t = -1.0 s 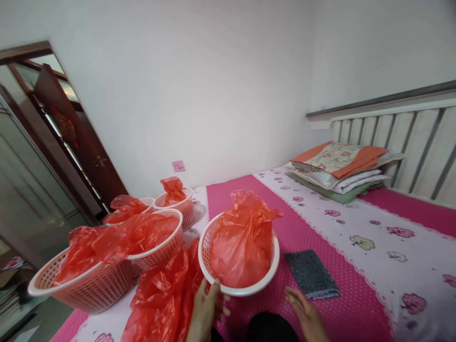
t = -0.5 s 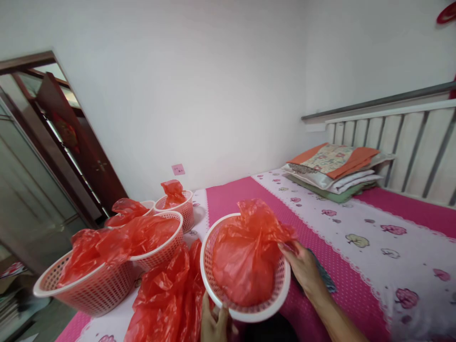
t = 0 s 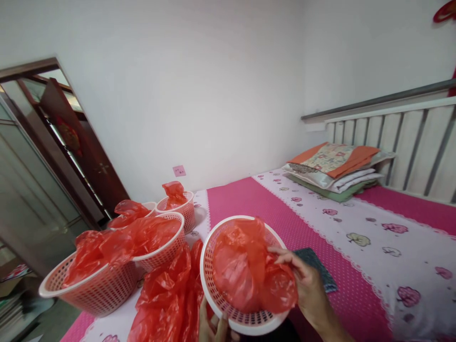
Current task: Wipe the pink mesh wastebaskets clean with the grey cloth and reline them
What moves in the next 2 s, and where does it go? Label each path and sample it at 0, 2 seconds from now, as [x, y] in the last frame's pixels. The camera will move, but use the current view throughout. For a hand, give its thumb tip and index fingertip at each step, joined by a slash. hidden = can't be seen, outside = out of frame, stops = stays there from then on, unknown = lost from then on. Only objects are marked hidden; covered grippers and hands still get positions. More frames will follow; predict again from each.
filled red plastic bag: [248, 268] [247, 252]
right hand: [275, 265]/[276, 268] [262, 237]/[257, 229]

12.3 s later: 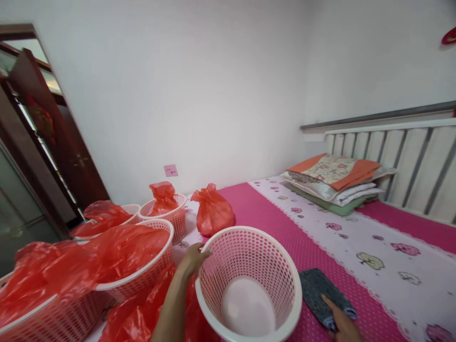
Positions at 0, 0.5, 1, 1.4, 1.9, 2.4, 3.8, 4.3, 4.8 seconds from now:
pink mesh wastebasket: [249, 283] [263, 298] [285, 312] [282, 316] [280, 316] [281, 315] [269, 297] [275, 293] [280, 310]
grey cloth: [325, 296] [336, 280] [354, 255] [249, 244] [257, 234] [297, 248] [297, 248] [229, 256] [232, 316]
left hand: [212, 251]/[210, 251] [225, 254]/[231, 244] [245, 262]/[254, 246] [255, 256]/[259, 244] [241, 266]/[255, 253] [237, 261]/[248, 246] [229, 241]/[237, 242] [216, 224]/[230, 234] [238, 239]/[239, 242]

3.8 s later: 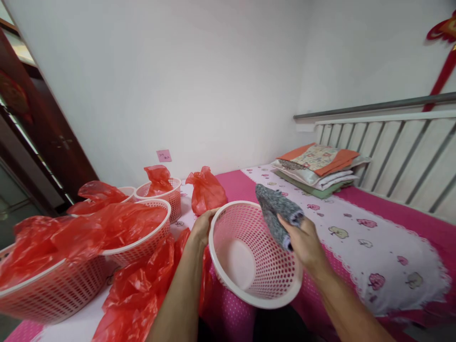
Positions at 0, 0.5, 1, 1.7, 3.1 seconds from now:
pink mesh wastebasket: [254, 254] [259, 252] [262, 262] [251, 258] [228, 235]
grey cloth: [279, 214] [222, 224] [224, 265] [270, 312] [284, 260]
left hand: [223, 212]/[229, 214] [211, 199]/[223, 208] [230, 210]/[231, 214] [224, 211]/[225, 216] [286, 247]/[285, 239]
right hand: [275, 210]/[272, 206] [224, 240]/[214, 216] [233, 273]/[214, 250] [280, 339]/outside [307, 264]/[301, 248]

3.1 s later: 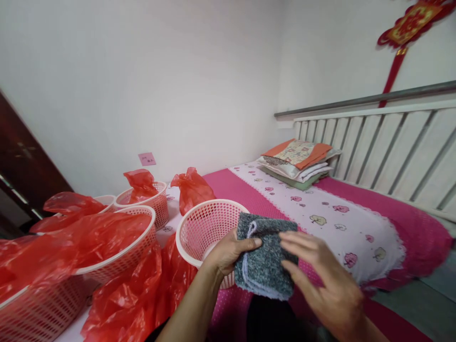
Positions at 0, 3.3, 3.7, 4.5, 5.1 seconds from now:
pink mesh wastebasket: [212, 237] [250, 254] [252, 253] [250, 260] [250, 258]
grey cloth: [265, 256] [238, 217] [223, 234] [237, 290] [243, 228]
left hand: [266, 243]/[267, 234] [214, 211]/[221, 207] [214, 212]/[222, 210] [224, 221]/[225, 214] [223, 214]/[228, 210]
right hand: [286, 256]/[279, 242] [239, 207]/[239, 206] [220, 226]/[221, 222] [243, 299]/[234, 304] [249, 239]/[239, 248]

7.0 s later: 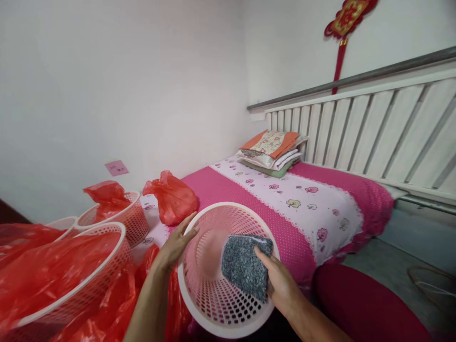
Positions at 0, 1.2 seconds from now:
grey cloth: [247, 266] [224, 225]
right hand: [252, 245]/[248, 244] [226, 214]/[225, 215]

